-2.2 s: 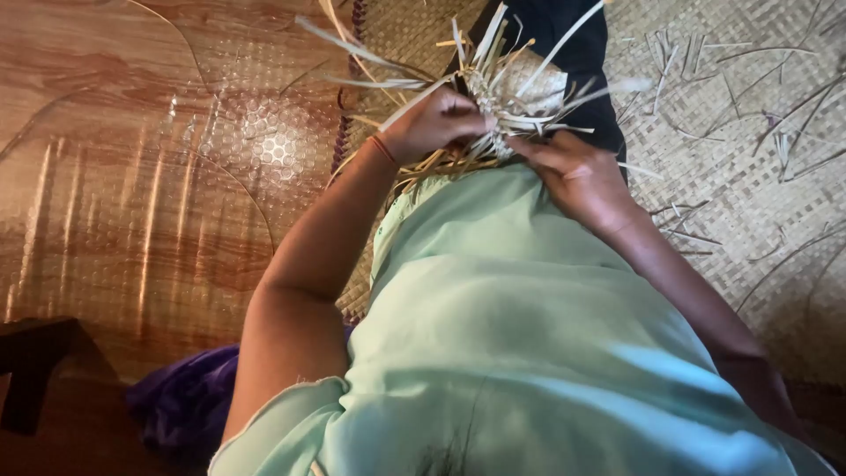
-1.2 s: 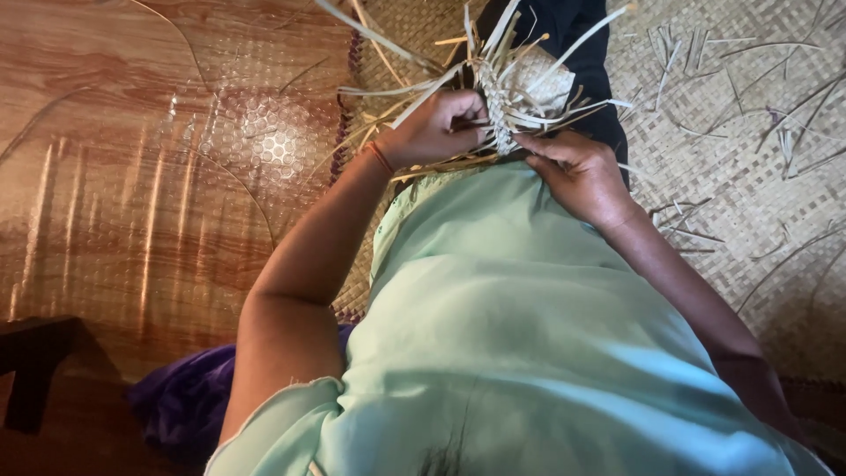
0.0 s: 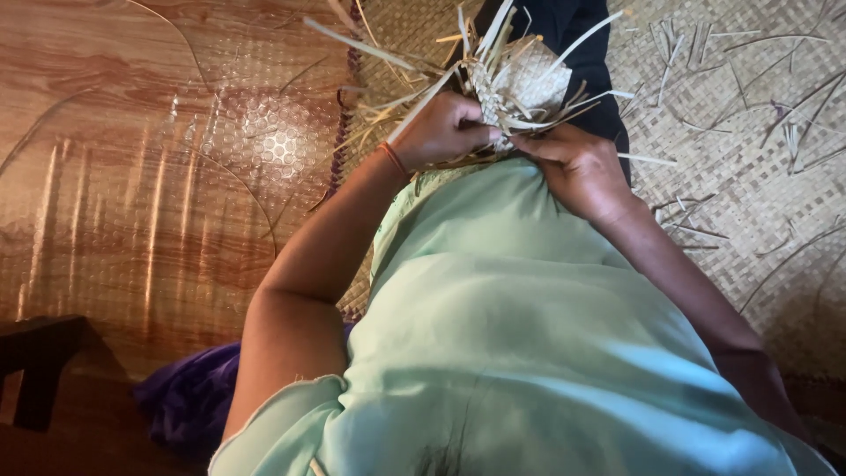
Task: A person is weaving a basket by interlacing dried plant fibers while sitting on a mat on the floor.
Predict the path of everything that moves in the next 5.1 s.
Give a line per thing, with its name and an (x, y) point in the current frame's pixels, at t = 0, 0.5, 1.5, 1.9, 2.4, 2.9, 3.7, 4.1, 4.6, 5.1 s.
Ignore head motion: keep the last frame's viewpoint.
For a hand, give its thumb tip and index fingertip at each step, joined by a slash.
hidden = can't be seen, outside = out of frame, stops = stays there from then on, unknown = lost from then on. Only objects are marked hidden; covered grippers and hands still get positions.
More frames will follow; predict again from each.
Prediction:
partly woven straw basket: (518, 86) (518, 85) (515, 85) (511, 82) (506, 78) (504, 77) (508, 73) (496, 69) (493, 86) (496, 85)
small metal weaving tool with pale blue handle: hidden hidden hidden hidden (561, 144) (562, 148) (587, 164) (602, 175) (759, 160) (524, 141)
left hand: (493, 140)/(472, 144) (496, 132)/(480, 143) (492, 133)/(477, 145) (487, 126)/(477, 137) (481, 124)/(466, 123) (477, 117)/(466, 109) (480, 114)/(477, 114) (461, 97)/(470, 98) (444, 88)/(464, 97) (486, 123)/(482, 120)
right hand: (535, 149)/(515, 143) (544, 159)/(521, 137) (544, 164)/(524, 142) (556, 166)/(539, 144) (579, 165)/(565, 148) (582, 174)/(567, 152) (602, 193)/(592, 169) (607, 198)/(604, 175) (740, 163)/(775, 119) (510, 146)/(513, 130)

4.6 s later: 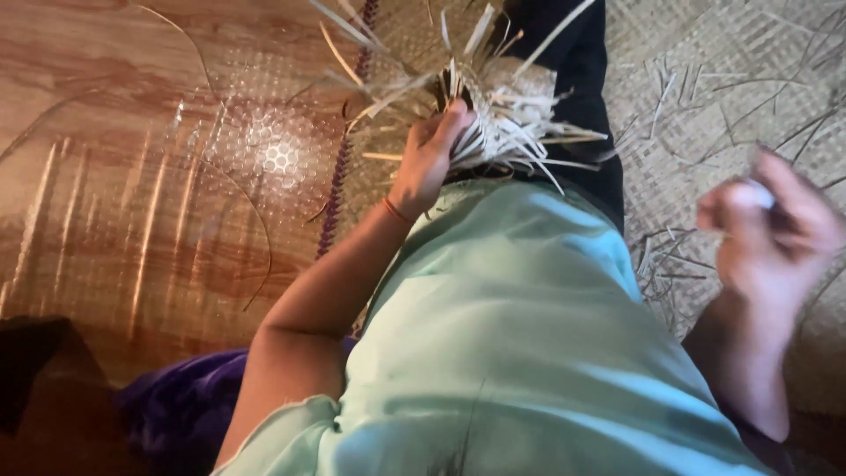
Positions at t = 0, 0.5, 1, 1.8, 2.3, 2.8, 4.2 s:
partly woven straw basket: (502, 111) (505, 110) (507, 116) (509, 115) (511, 116) (514, 124) (512, 113)
small metal weaving tool with pale blue handle: (756, 193) (532, 165) (541, 159) (544, 156) (570, 161) (555, 175) hidden
left hand: (456, 111)/(473, 120) (495, 146)/(491, 142) (495, 147)/(490, 146) (502, 146)/(500, 161) (491, 129)/(475, 168) (488, 125)/(477, 160) (498, 144)/(485, 155)
right hand: (738, 194)/(771, 155) (517, 169)/(522, 154) (512, 168)/(517, 160) (533, 163)/(535, 143) (555, 175)/(566, 160) (556, 196)/(535, 182) (535, 185)/(511, 173)

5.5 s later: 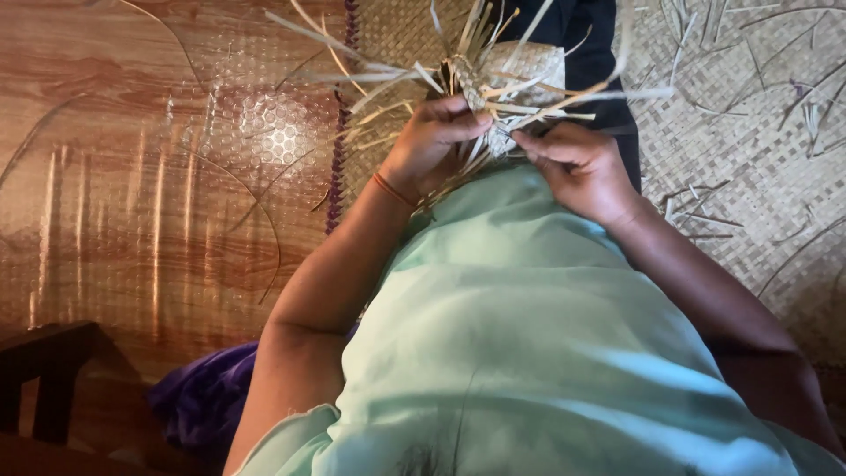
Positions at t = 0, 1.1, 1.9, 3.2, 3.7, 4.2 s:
partly woven straw basket: (506, 93) (505, 86) (510, 86) (510, 88) (517, 87) (521, 84)
small metal weaving tool with pale blue handle: (518, 136) hidden hidden (528, 143) (542, 150) (545, 140)
left hand: (482, 122)/(476, 123) (480, 98)/(486, 98) (485, 103)/(482, 95) (487, 139)/(483, 132) (486, 122)/(487, 134) (483, 114)/(487, 105)
right hand: (534, 156)/(515, 138) (550, 158)/(528, 123) (531, 157)/(512, 137) (535, 154)/(518, 147) (524, 147)/(519, 141) (531, 134)/(530, 130)

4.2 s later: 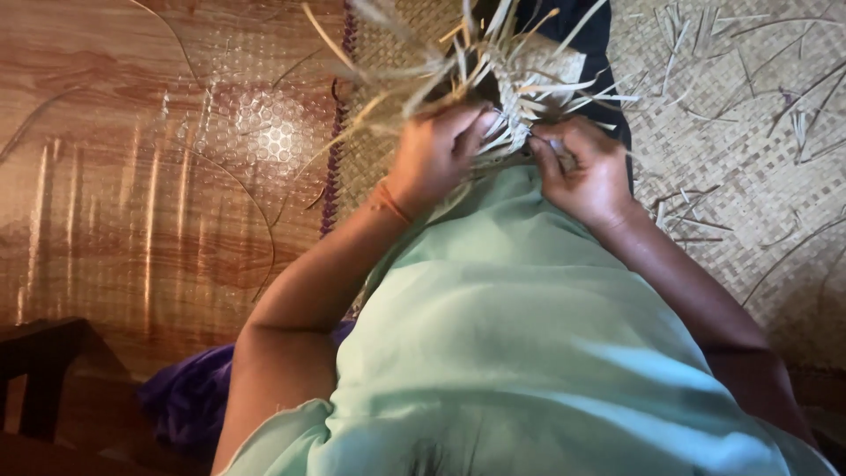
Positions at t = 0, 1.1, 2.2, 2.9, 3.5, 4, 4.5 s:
left hand: (488, 115)/(493, 107) (490, 125)/(501, 123) (487, 139)/(486, 134) (494, 127)/(495, 130) (493, 127)/(499, 120) (510, 129)/(516, 127) (499, 138)/(499, 118)
right hand: (535, 138)/(534, 133) (533, 144)/(530, 143) (531, 147)/(534, 143) (529, 146)/(534, 138) (529, 149)/(534, 140) (521, 159)/(526, 153) (520, 157)/(524, 150)

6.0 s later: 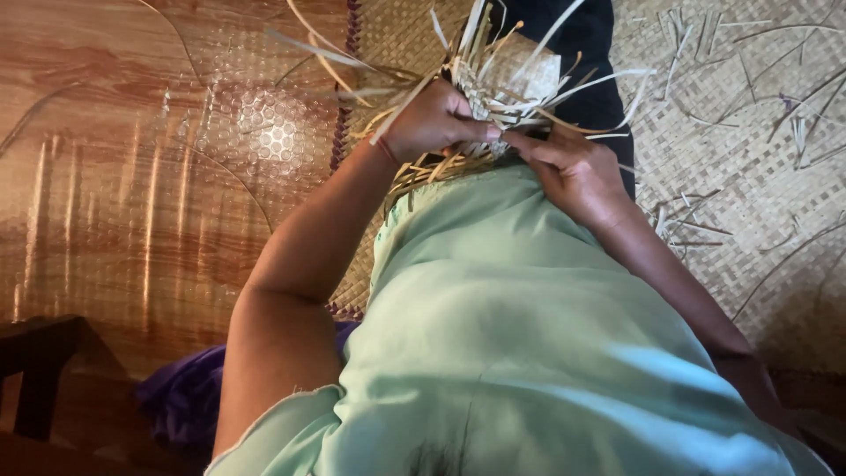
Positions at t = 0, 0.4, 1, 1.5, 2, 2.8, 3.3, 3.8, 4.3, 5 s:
partly woven straw basket: (505, 90) (504, 88) (514, 87) (521, 87) (517, 85) (516, 83) (515, 79) (512, 79) (510, 76) (503, 73)
left hand: (497, 135)/(463, 151) (490, 133)/(456, 145) (481, 126)/(474, 128) (480, 125)/(466, 116) (487, 137)/(473, 143) (483, 140)/(473, 148) (485, 136)/(464, 149) (493, 145)/(464, 146) (493, 145)/(461, 150) (487, 135)/(454, 142)
right hand: (530, 153)/(510, 138) (539, 155)/(510, 130) (528, 154)/(515, 134) (532, 164)/(516, 146) (530, 160)/(517, 148) (532, 164)/(520, 149) (534, 163)/(522, 145) (535, 154)/(524, 141) (540, 164)/(530, 147) (575, 171)/(563, 152)

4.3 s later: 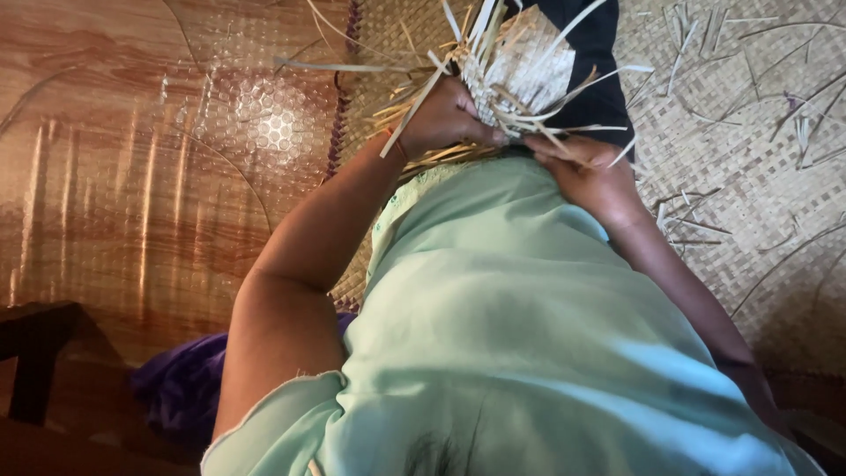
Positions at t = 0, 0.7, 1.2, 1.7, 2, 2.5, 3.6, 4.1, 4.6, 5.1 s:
partly woven straw basket: (516, 70) (508, 67) (511, 62) (511, 61) (499, 46) (487, 70) (495, 72) (511, 84) (529, 83) (574, 69)
small metal weaving tool with pale blue handle: hidden (563, 152) (591, 155) (591, 159) (593, 170) (633, 201) (670, 216) (681, 187) (570, 140) (611, 138)
left hand: (496, 140)/(463, 144) (490, 129)/(456, 135) (484, 123)/(474, 113) (487, 131)/(475, 111) (483, 100)/(476, 95) (466, 98)/(463, 87) (494, 118)/(486, 134) (508, 139)/(482, 152) (502, 110)/(485, 146) (543, 129)/(541, 117)
right hand: (543, 160)/(533, 143) (578, 168)/(566, 148) (610, 177)/(604, 156) (598, 174)/(591, 157) (599, 184)/(595, 163) (641, 216)/(636, 193) (671, 197)/(675, 173) (632, 196)/(648, 172) (534, 146)/(549, 126) (551, 154)/(576, 138)

